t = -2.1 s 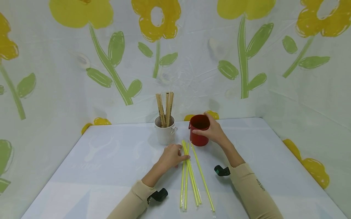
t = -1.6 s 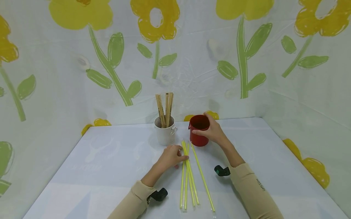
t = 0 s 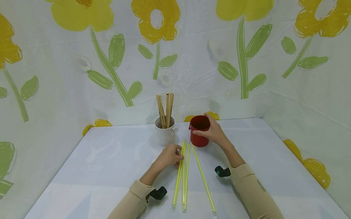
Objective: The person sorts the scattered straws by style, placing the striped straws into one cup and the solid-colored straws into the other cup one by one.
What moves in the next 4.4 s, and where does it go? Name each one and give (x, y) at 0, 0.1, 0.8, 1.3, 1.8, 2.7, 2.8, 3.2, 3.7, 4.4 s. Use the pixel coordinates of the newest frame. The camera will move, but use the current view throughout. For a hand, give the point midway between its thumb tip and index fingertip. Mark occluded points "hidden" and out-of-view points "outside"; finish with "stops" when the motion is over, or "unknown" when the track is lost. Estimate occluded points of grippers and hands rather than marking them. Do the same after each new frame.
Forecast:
yellow-green straw: (179, 173) (179, 173) (177, 170) (177, 165) (179, 156) (185, 121) (186, 117) (186, 103) (186, 97) (192, 108)
left hand: (182, 154) (181, 153) (181, 149) (181, 145) (181, 139) (183, 107) (182, 103) (181, 92) (182, 87) (189, 97)

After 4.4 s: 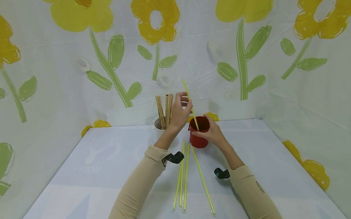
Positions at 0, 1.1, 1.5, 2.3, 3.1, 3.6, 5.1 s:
yellow-green straw: (192, 109) (197, 117) stops
left hand: (189, 98) (196, 109) (196, 110) (193, 114) (187, 129) (185, 135) (185, 153)

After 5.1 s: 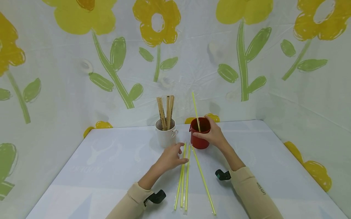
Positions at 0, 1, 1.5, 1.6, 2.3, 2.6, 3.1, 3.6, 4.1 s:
yellow-green straw: (183, 175) (183, 175) (182, 175) (182, 175) (179, 173) (179, 173) (177, 172) (178, 170) (178, 168)

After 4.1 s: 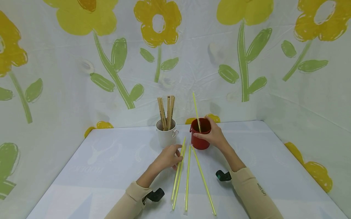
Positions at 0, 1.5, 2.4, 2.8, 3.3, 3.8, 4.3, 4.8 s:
yellow-green straw: (179, 168) (182, 157) (185, 150) (188, 141) (194, 126) (191, 114) (189, 101) (191, 99)
left hand: (182, 153) (182, 142) (183, 135) (186, 127) (191, 113) (188, 102) (185, 89) (188, 90)

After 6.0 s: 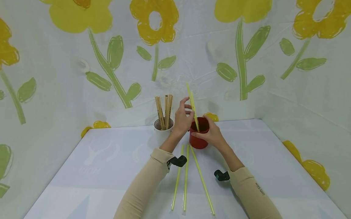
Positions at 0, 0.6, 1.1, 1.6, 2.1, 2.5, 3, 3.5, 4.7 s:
yellow-green straw: (194, 112) (198, 117) stops
left hand: (190, 104) (191, 108) (190, 112) (189, 119) (188, 126) (187, 130) (185, 136) (183, 144) (182, 155)

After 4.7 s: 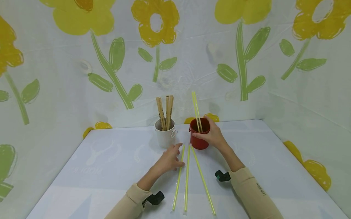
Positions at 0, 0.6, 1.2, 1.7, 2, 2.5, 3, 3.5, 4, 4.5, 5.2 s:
yellow-green straw: (179, 178) (179, 178) (179, 178) (178, 177) (178, 178) (177, 178) (176, 176) (176, 174) (177, 170) (179, 166) (182, 157)
left hand: (183, 155) (184, 159) (183, 163) (182, 163) (182, 163) (182, 162) (181, 160) (181, 158) (181, 154) (182, 152) (183, 145)

